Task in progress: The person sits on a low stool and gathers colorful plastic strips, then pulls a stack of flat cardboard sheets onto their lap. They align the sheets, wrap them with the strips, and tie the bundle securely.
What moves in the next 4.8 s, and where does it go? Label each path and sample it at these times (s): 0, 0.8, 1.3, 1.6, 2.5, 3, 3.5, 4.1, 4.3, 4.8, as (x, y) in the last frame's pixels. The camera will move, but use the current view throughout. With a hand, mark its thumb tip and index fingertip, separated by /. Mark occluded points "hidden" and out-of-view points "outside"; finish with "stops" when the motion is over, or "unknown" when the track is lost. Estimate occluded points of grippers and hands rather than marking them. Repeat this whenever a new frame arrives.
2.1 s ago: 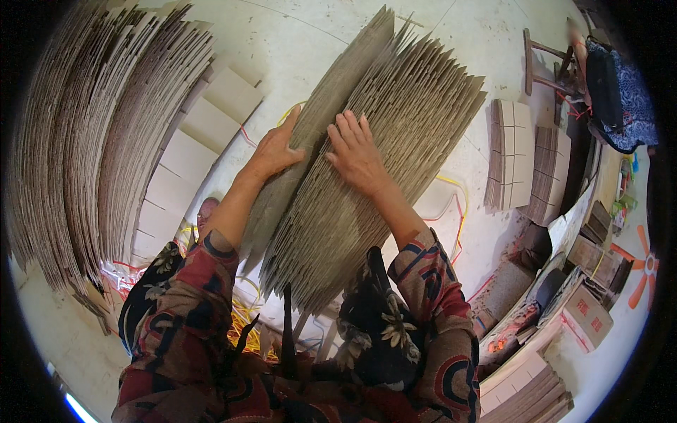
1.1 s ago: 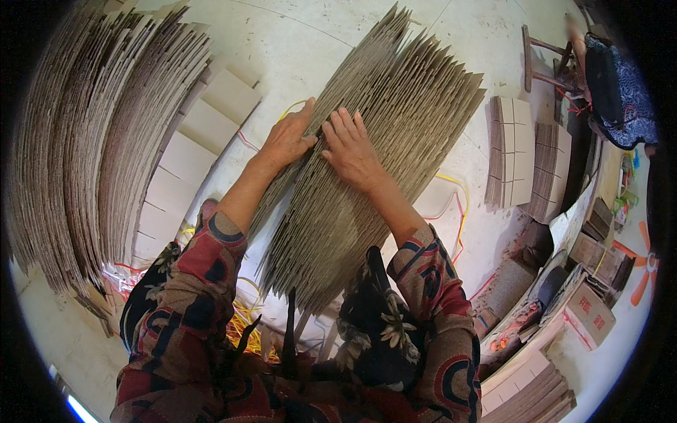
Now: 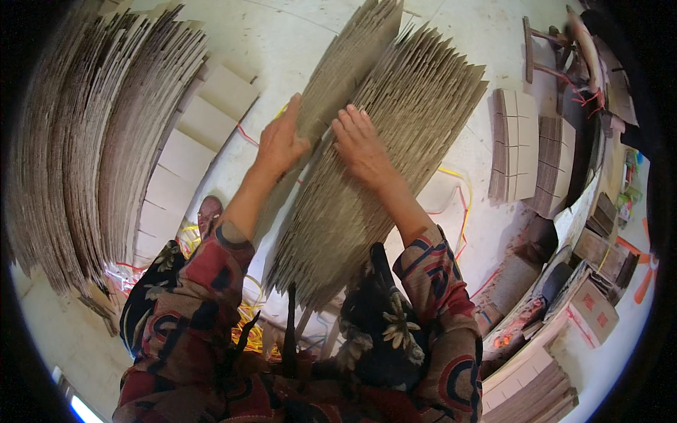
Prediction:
left hand: (306, 143)/(296, 97) (313, 156)/(297, 106) (312, 156)/(295, 104) (311, 170)/(295, 119) (312, 172)/(289, 115) (319, 157)/(303, 104) (331, 162)/(313, 105) (327, 161)/(301, 99) (329, 166)/(307, 101) (319, 161)/(296, 97)
right hand: (338, 146)/(338, 121) (337, 158)/(336, 128) (336, 158)/(335, 127) (335, 156)/(335, 123) (335, 170)/(344, 138) (334, 166)/(341, 136) (344, 158)/(339, 135) (353, 173)/(352, 150) (354, 173)/(350, 151) (350, 165)/(358, 138)

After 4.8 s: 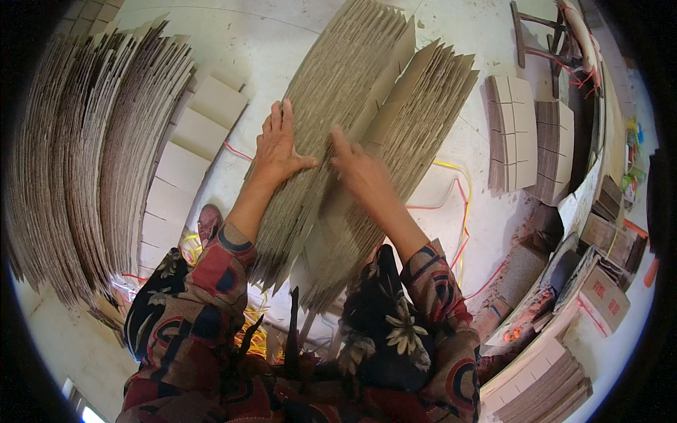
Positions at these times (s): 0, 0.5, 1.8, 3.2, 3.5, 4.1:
left hand: (312, 163)/(285, 100) (312, 164)/(286, 101) (327, 175)/(302, 107) (330, 180)/(310, 114) unknown
right hand: (342, 165)/(348, 136) (346, 155)/(354, 140) (346, 155)/(349, 143) (372, 175)/(385, 149) (375, 176)/(393, 145) (380, 169)/(408, 142)

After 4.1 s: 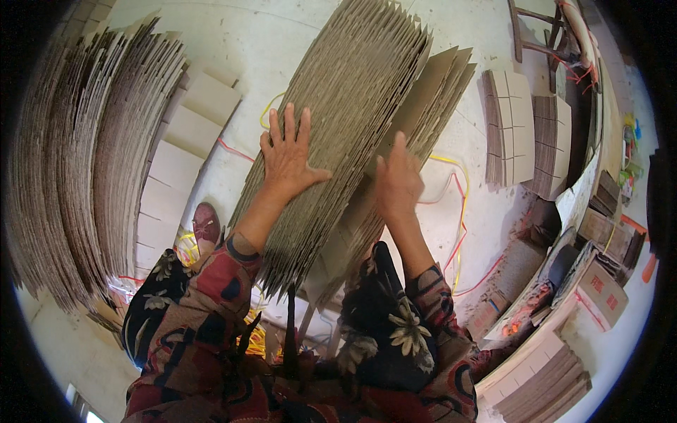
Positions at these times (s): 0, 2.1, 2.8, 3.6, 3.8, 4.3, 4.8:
stack of flat cardboard sheets: (341, 148) (343, 150) (341, 152) (341, 154) (339, 154) (344, 153) (349, 159)
right hand: (377, 164)/(405, 136) (387, 170)/(401, 137) (392, 171)/(423, 137) (379, 179)/(409, 147) (401, 178)/(439, 158) (375, 174)/(397, 153) (379, 172)/(380, 157)

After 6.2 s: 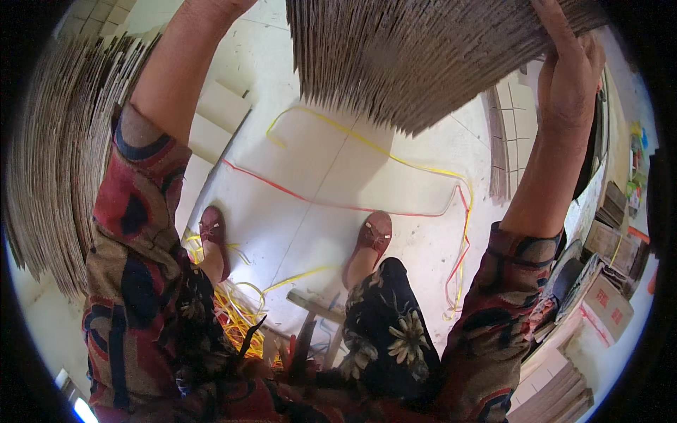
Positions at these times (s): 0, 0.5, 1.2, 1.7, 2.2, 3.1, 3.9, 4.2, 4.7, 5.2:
stack of flat cardboard sheets: (407, 42) (397, 53) (385, 62) (383, 132) (355, 173) (359, 175) (358, 172) stops
left hand: outside (327, 21)/outside (340, 28)/outside (286, 93)/(282, 23) (327, 180)/(322, 142) (311, 202)/(305, 158) stops
right hand: outside (472, 54)/(488, 21) (454, 55)/(464, 32) (470, 149)/(477, 111) (379, 184)/(379, 178) (451, 116)/(454, 126) (444, 91)/(450, 91) (449, 92)/(452, 80) (431, 86)/(447, 84) (424, 79)/(434, 80)

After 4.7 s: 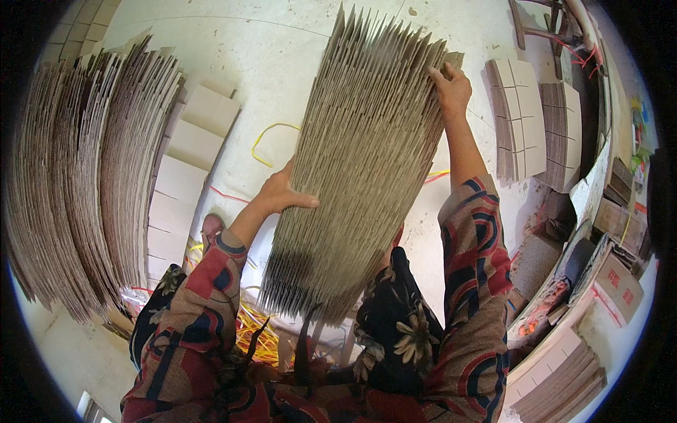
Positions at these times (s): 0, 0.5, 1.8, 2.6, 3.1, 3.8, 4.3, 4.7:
stack of flat cardboard sheets: (358, 164) (356, 164) (357, 166) (356, 168) (353, 168) (340, 179) stops
left hand: (314, 203)/(304, 156) (312, 203)/(302, 156) (310, 202)/(305, 158) (312, 203)/(305, 156) (312, 203)/(302, 152) (317, 202)/(307, 154) (215, 195)/(190, 164) (193, 196)/(193, 162)
right hand: (430, 69)/(446, 65) (422, 61)/(432, 62) (414, 58)/(381, 33) (395, 54)/(369, 33) (387, 50)/(351, 27) (307, 142)/(288, 107) unknown

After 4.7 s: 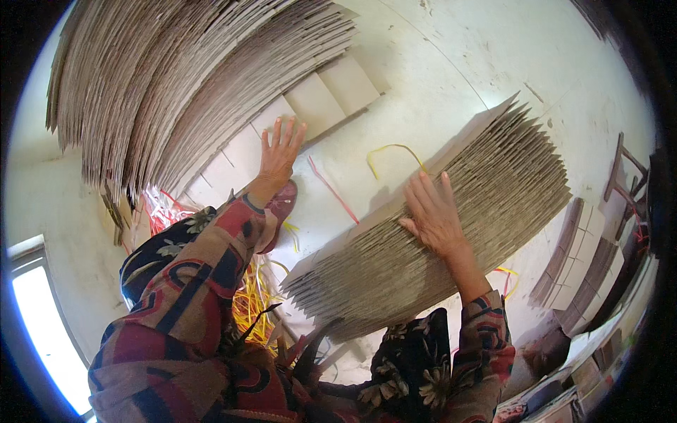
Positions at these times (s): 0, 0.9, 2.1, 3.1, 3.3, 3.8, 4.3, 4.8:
slotted cardboard sheet: (275, 129) (379, 110) (416, 176) hidden hidden hidden hidden hidden
slotted cardboard sheet: hidden hidden (326, 135) (308, 140) (313, 147) (309, 113) (454, 136) (434, 172)
left hand: (283, 153)/(304, 125) (344, 136)/(401, 112) (433, 170)/(453, 138) (293, 151)/(281, 119) (292, 152)/(286, 127) (284, 127)/(287, 107) (439, 134)/(456, 104) (409, 178)/(418, 156)

